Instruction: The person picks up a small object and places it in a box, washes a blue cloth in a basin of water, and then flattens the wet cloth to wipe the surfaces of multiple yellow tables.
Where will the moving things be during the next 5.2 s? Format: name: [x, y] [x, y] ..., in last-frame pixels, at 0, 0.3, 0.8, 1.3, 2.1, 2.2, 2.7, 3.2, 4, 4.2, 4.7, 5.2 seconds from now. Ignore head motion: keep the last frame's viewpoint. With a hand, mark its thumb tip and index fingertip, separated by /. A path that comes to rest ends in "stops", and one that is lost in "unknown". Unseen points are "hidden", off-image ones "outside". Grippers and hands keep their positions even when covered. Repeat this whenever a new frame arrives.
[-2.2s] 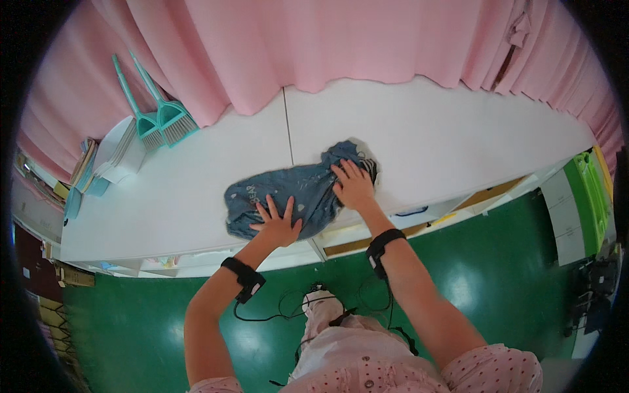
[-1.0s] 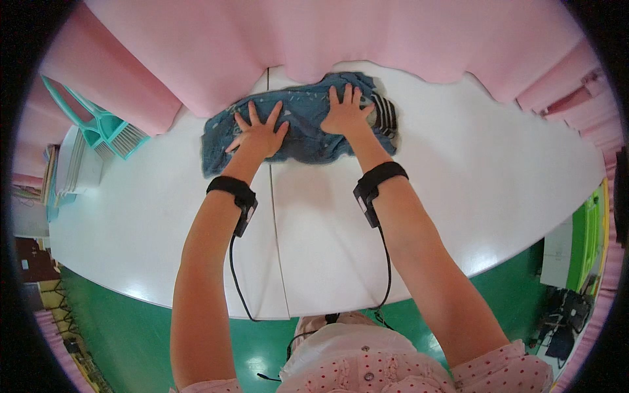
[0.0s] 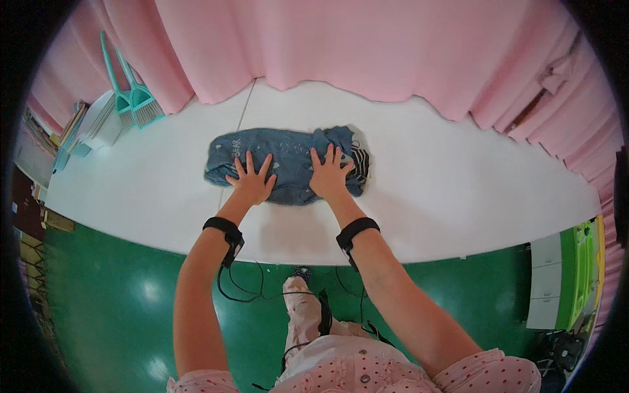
blue bear-print cloth: [289, 165] [310, 196] [316, 201] [320, 145] [323, 113] [329, 124] [366, 186] [362, 192] [371, 128] [367, 121] [363, 106] [370, 142]
left hand: [273, 178]/[269, 157] [295, 215]/[285, 190] [308, 226]/[299, 200] unknown
right hand: [317, 175]/[314, 151] [341, 211]/[338, 184] [348, 201]/[349, 170] [344, 138]/[349, 114] [346, 125]/[348, 107] unknown

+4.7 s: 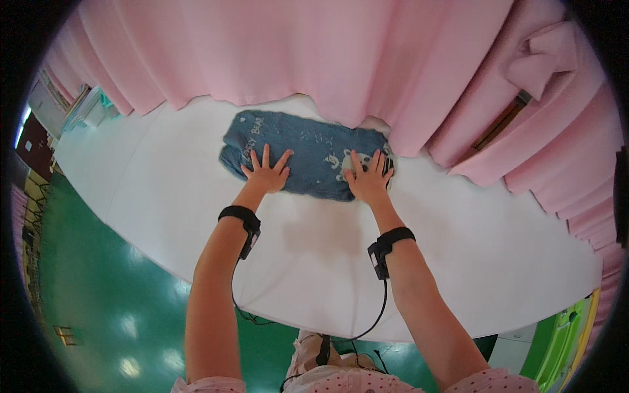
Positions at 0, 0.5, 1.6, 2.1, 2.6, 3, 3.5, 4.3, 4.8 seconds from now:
blue bear-print cloth: [307, 155] [301, 197] [325, 182] [326, 177] [339, 164] [330, 170] [339, 172] [391, 148] [395, 138]
left hand: [288, 173]/[289, 156] [282, 213]/[278, 191] unknown
right hand: [345, 175]/[354, 156] [337, 220]/[343, 200] [369, 189]/[381, 176] [361, 182]/[376, 172] unknown

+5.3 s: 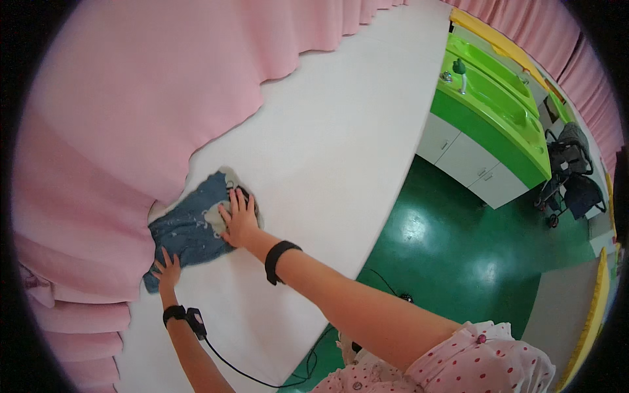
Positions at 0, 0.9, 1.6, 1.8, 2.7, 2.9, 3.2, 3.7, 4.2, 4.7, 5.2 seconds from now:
blue bear-print cloth: [197, 230] [275, 268] [216, 224] [249, 198] [302, 190] [314, 182] [294, 168] [252, 154] [273, 142] [387, 95] [399, 90]
left hand: [178, 263]/[175, 254] [269, 295]/[240, 289] [219, 259]/[213, 253] [238, 243]/[231, 241] [319, 215]/[295, 217] [300, 231]/[278, 226] [279, 185]/[256, 187] [249, 175]/[235, 176] [269, 172]/[249, 168] [407, 126]/[401, 125] [393, 122]/[376, 107]
right hand: [222, 235]/[221, 206] [325, 240]/[319, 225] [282, 175]/[275, 155] [293, 168]/[284, 152] [391, 149]/[380, 140] [382, 157]/[367, 141] [344, 148]/[334, 133] [295, 127]/[287, 113] [327, 133]/[313, 121] [412, 90]/[401, 81] [415, 66]/[408, 60]

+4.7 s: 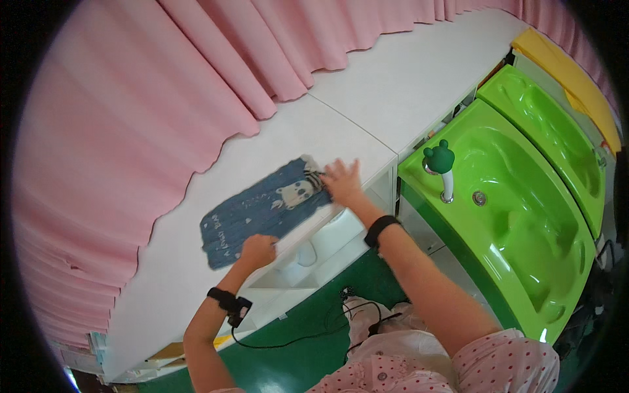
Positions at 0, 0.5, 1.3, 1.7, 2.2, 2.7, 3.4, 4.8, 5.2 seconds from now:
blue bear-print cloth: [263, 210] [292, 199] [297, 187] [277, 184] [225, 167] [192, 221] [132, 324] outside outside
left hand: [274, 248]/[277, 243] [255, 243]/[246, 224] unknown
right hand: [327, 191]/[321, 176] [355, 149]/[354, 136] [301, 167]/[306, 151] [306, 162]/[308, 155] [244, 159]/[234, 162] [190, 208]/[185, 208] [135, 322]/[133, 319] [133, 390]/[134, 389] outside

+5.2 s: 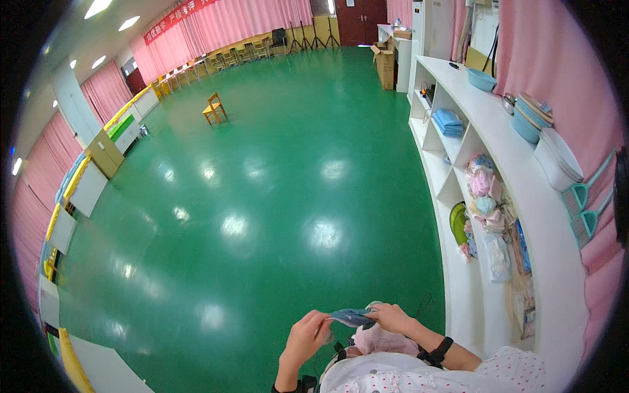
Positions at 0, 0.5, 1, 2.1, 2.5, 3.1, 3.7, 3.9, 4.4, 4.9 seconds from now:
blue bear-print cloth: [351, 317] [298, 187] [260, 131] [238, 86] [243, 73] [242, 65] [254, 57] [253, 55] [253, 50] [258, 46]
left hand: [333, 323]/[332, 318] [289, 166]/[287, 163] [248, 113]/[247, 114] [228, 90]/[225, 91] [235, 73]/[234, 74] [234, 71]/[233, 71] [246, 60]/[245, 61] [246, 57]/[245, 58] [247, 52]/[246, 52] [255, 40]/[254, 40]
right hand: [373, 325]/[365, 313] [296, 213]/[289, 200] [279, 144]/[275, 144] [251, 82]/[255, 82] [253, 73]/[255, 74] [246, 59]/[247, 60] [260, 54]/[261, 55] [257, 52]/[258, 53] [259, 47]/[261, 48] [266, 50]/[266, 49]

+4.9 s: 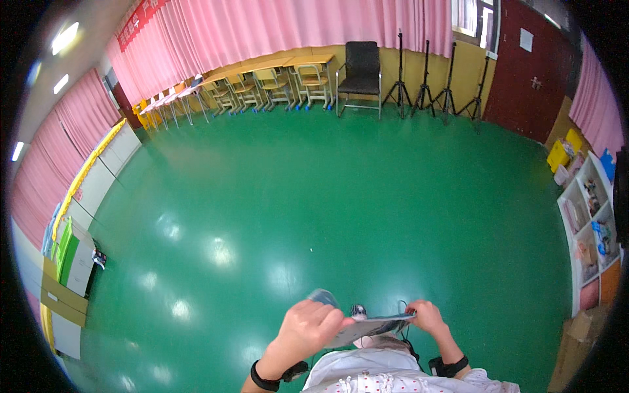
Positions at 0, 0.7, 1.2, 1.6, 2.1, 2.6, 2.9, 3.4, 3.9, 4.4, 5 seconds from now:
blue bear-print cloth: [366, 327] [318, 140] [318, 108] [308, 93] [311, 73] [312, 45] [318, 48] [318, 66] [316, 64] [319, 67] [306, 61]
left hand: [350, 323]/[331, 326] [293, 136]/[282, 136] [287, 108]/[286, 109] [282, 95]/[281, 95] [292, 70]/[291, 70] [295, 46]/[296, 45] [298, 55]/[298, 54] [296, 73]/[293, 70] [298, 75]/[294, 71] [297, 74]/[294, 71] [273, 82]/[273, 83]
right hand: [408, 319]/[408, 313] [358, 143]/[360, 138] [341, 109]/[349, 111] [333, 94]/[336, 92] [335, 77]/[336, 77] [332, 44]/[331, 43] [328, 52]/[328, 50] [320, 68]/[322, 67] [313, 63]/[315, 62] [322, 68]/[320, 67] [304, 61]/[308, 57]

